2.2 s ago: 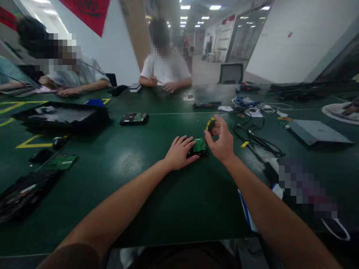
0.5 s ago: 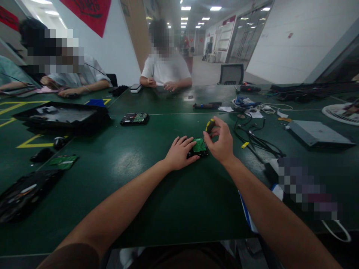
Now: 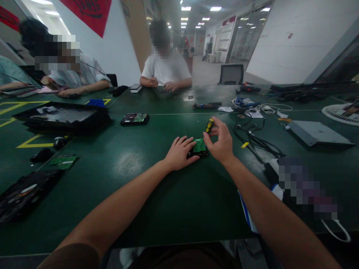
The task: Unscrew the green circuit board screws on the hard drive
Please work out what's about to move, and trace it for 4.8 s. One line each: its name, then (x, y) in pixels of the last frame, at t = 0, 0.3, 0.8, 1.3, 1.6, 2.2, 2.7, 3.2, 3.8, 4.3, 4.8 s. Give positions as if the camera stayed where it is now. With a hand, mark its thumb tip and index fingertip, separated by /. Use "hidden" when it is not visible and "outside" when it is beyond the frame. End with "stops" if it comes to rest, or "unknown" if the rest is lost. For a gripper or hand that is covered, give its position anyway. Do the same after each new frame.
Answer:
yellow and black screwdriver: (209, 128) (210, 129) (209, 128) (210, 128) (210, 129) (211, 128) (210, 128) (210, 129) (215, 128) (219, 138) (214, 141)
right hand: (206, 134)/(213, 117) (206, 134)/(213, 116) (208, 133)/(214, 116) (207, 132)/(214, 116) (208, 132)/(214, 117) (209, 132)/(215, 115) (208, 132)/(214, 116) (207, 133)/(214, 117) (209, 131)/(219, 115) (217, 138)/(218, 135) (210, 141)/(211, 142)

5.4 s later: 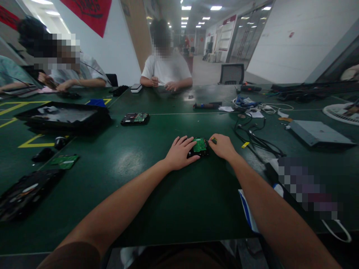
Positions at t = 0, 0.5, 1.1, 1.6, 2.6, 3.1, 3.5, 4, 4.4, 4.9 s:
right hand: (210, 140)/(209, 141) (206, 146)/(205, 147) (206, 146)/(205, 147) (206, 147)/(205, 147) (206, 147)/(206, 148) (206, 147)/(206, 147) (207, 146)/(206, 147) (206, 147)/(205, 147) (206, 146)/(206, 147) (211, 137)/(208, 137)

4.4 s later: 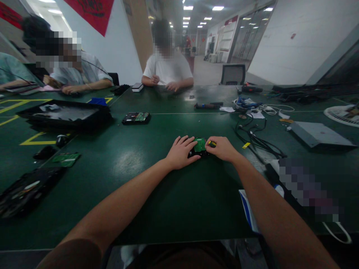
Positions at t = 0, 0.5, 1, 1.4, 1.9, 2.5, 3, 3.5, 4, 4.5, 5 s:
yellow and black screwdriver: (212, 144) (217, 137) (222, 132) (220, 130) (218, 130) (219, 131) (224, 120) (219, 138) (220, 133) (220, 129) (220, 129)
right hand: (207, 147)/(206, 147) (211, 137)/(209, 137) (215, 119)/(215, 117) (218, 113)/(221, 109) (221, 108)/(222, 107) (224, 107)/(223, 109) (237, 86)/(230, 89) (225, 118)/(224, 122) (218, 129)/(226, 121) (216, 132)/(229, 116) (216, 132)/(227, 118)

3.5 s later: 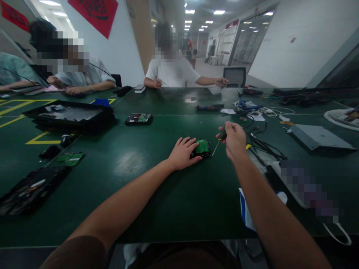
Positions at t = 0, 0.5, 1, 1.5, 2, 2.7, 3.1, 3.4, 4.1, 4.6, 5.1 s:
yellow and black screwdriver: (220, 139) (221, 134) (222, 131) (221, 130) (220, 130) (218, 130) (217, 131) (216, 129) stops
right hand: (227, 120)/(225, 123) (219, 131)/(228, 122) (217, 133)/(230, 118) (218, 133)/(228, 120) unknown

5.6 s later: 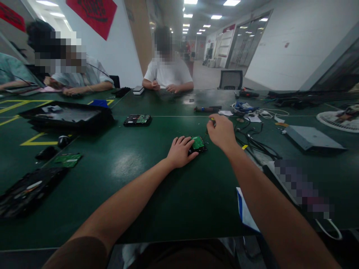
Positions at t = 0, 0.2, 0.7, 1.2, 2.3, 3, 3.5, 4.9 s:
yellow and black screwdriver: (213, 124) (206, 129) (207, 133) (206, 131) (212, 128) (213, 129) stops
right hand: (210, 121)/(207, 118) (206, 117)/(203, 120) (205, 120)/(204, 123) (205, 121)/(202, 120) (210, 131)/(217, 116) stops

